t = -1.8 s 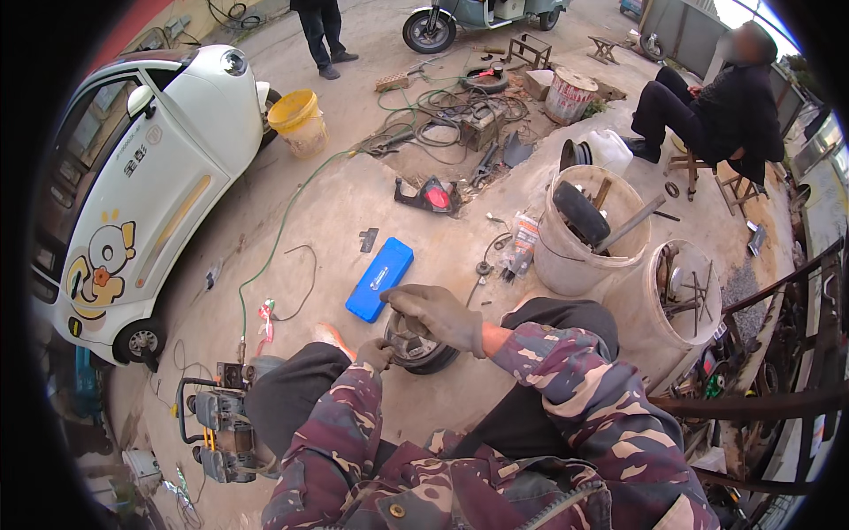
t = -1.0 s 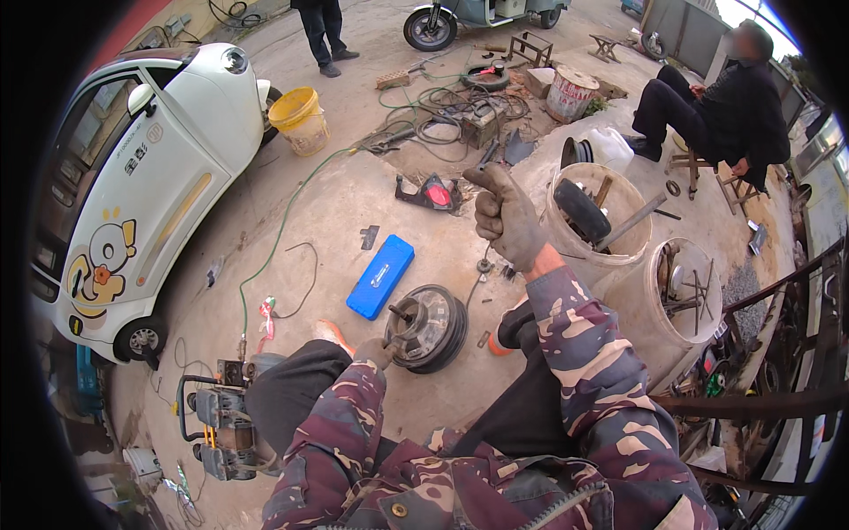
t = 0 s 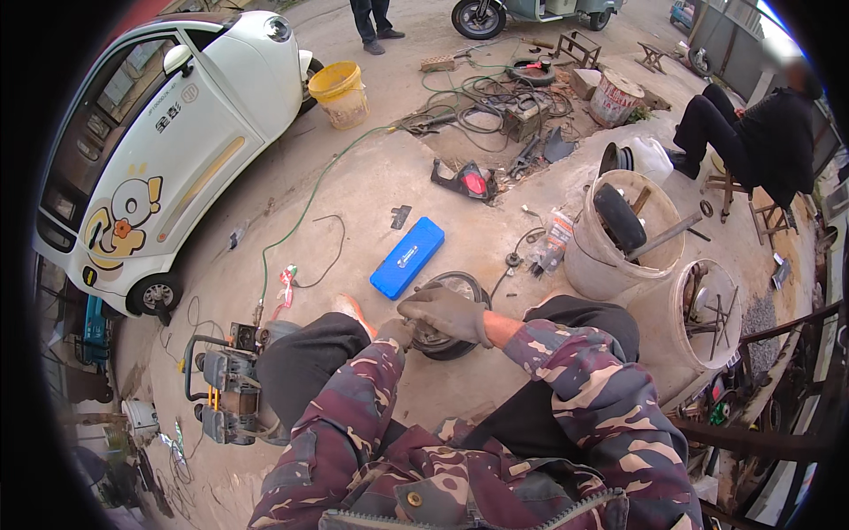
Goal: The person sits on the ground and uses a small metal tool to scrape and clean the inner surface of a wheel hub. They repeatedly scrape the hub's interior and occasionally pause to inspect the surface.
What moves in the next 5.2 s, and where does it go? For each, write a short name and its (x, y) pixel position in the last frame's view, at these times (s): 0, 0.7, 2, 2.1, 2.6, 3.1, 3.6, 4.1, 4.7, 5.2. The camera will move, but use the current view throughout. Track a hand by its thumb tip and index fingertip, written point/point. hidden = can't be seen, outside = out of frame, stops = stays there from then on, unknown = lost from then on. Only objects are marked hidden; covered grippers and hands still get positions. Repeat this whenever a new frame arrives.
left hand: (415, 322)/(413, 337) (416, 322)/(412, 330) (415, 316)/(415, 319) (416, 314)/(414, 323) (416, 323)/(412, 331) (418, 331)/(419, 328) (419, 318)/(412, 319) (409, 323)/(404, 309) (412, 329)/(408, 308) (407, 333)/(403, 319)
right hand: (403, 311)/(401, 315) (424, 259)/(409, 256) (394, 280)/(398, 266) (387, 279)/(393, 265) (374, 287)/(381, 265) (377, 296)/(385, 272) (377, 301)/(386, 277) (372, 302)/(380, 276) (381, 303)/(388, 277) (379, 311)/(388, 288)

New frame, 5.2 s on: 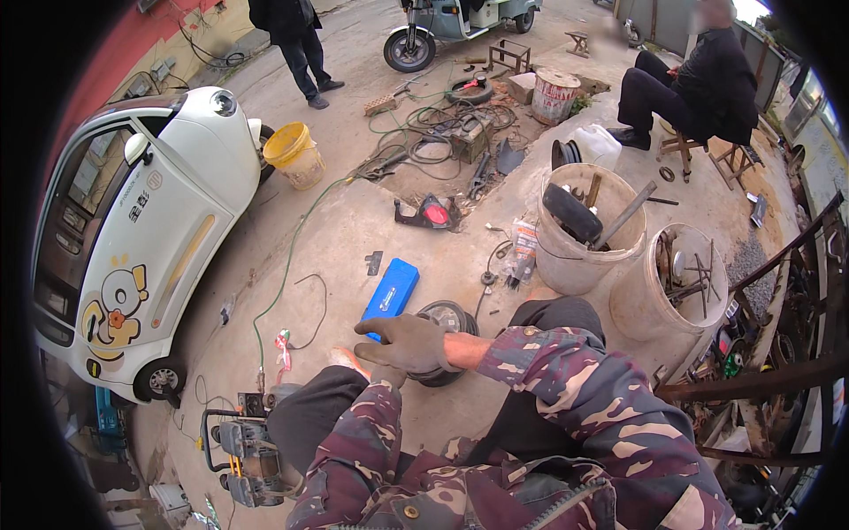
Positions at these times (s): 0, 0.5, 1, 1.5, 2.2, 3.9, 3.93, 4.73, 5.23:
left hand: (403, 370)/(397, 358) (407, 367)/(401, 357) (409, 362)/(403, 355) (407, 363)/(402, 358) (411, 360)/(407, 357) (410, 361)/(418, 361) (410, 362)/(416, 362) (412, 358)/(410, 362) (425, 369)/(422, 361)
right hand: (361, 354)/(368, 332) (362, 349)/(369, 325) (364, 351)/(372, 328) (364, 352)/(370, 329) (366, 352)/(373, 328) (380, 345)/(383, 327) stops

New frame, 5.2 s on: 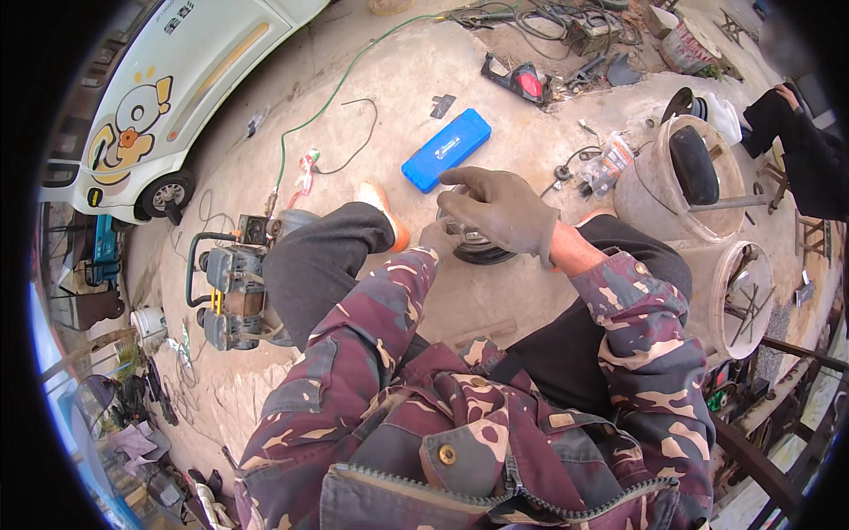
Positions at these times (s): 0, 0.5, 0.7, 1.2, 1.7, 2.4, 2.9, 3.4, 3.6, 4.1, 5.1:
round metal wheel hub with black rim and axle: (480, 238) (480, 238) (480, 238) (480, 238) (480, 238) (480, 238) (480, 238) (480, 238) (480, 238) (480, 238) (483, 218)
small thin metal tool: hidden hidden (438, 165) (447, 165) (443, 165) (474, 187) (465, 168) (465, 169) (466, 168) (469, 155) (478, 188)
left hand: (459, 238)/(459, 228) (452, 212)/(448, 207) (458, 174)/(453, 168) (472, 178)/(474, 163) (461, 173)/(465, 161) (455, 171)/(463, 163) (448, 159)/(456, 154) (450, 162)/(460, 158) (446, 163)/(453, 160) (439, 150)/(447, 151) (460, 183)/(462, 179)
right hand: (447, 199)/(452, 182) (470, 162)/(467, 161) (490, 141)/(486, 163) (481, 161)/(465, 189) (479, 157)/(469, 179) (496, 156)/(486, 174) (502, 166)/(483, 170) (482, 167)/(472, 197) (487, 169)/(475, 194) (500, 168)/(490, 193) (511, 209)/(528, 224)

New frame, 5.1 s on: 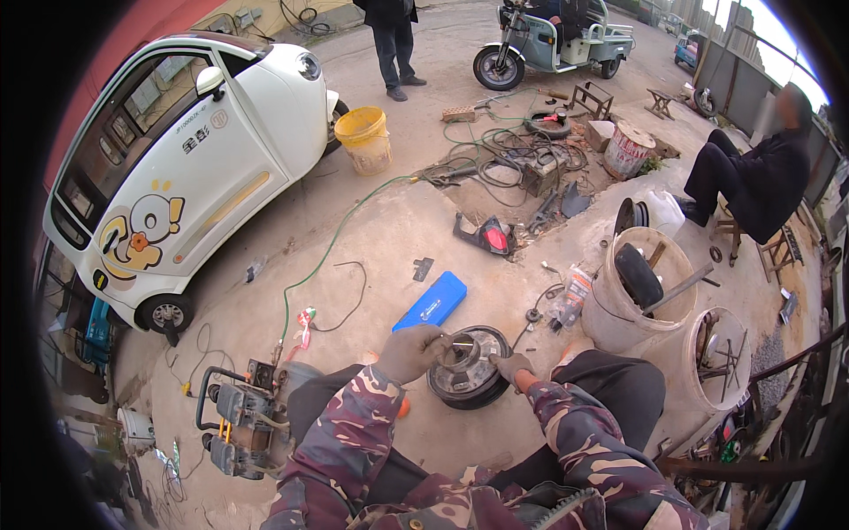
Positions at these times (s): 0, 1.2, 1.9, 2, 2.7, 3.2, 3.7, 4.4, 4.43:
left hand: (446, 343)/(447, 339) (471, 385)/(468, 382) (466, 386)/(466, 384) (467, 383)/(467, 383) (474, 376)/(469, 387) (467, 380)/(456, 379) (467, 381)/(463, 390) (465, 376)/(458, 384) (465, 378)/(456, 382)
right hand: (492, 356)/(509, 366) (479, 399)/(498, 386) (479, 396)/(498, 385) (480, 397)/(499, 385) (478, 396)/(497, 386) (475, 396)/(494, 390) stops

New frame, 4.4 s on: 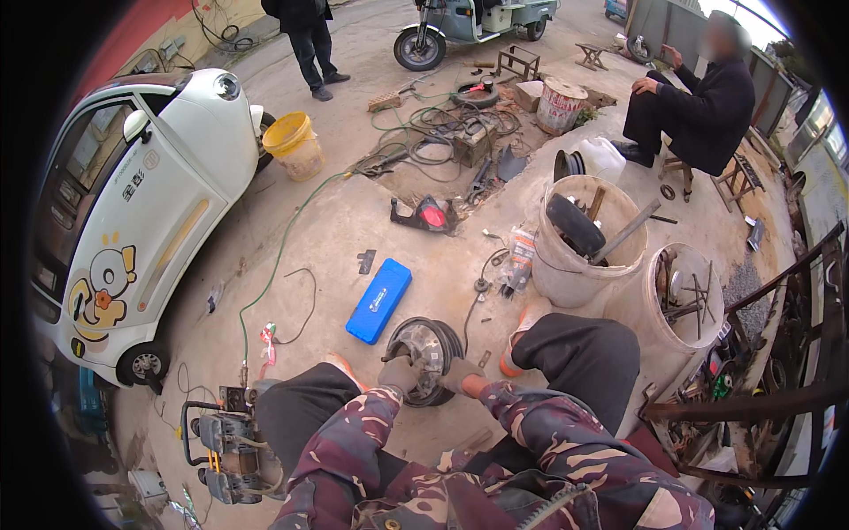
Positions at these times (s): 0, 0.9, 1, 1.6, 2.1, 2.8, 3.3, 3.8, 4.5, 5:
left hand: (423, 363)/(415, 368) (436, 375)/(426, 366) (435, 369)/(426, 370) (431, 368)/(422, 360) (428, 372)/(419, 371) (420, 359)/(417, 368) (419, 373)/(415, 368) (425, 378)/(422, 363) (423, 366)/(413, 360) (425, 369)/(421, 376)

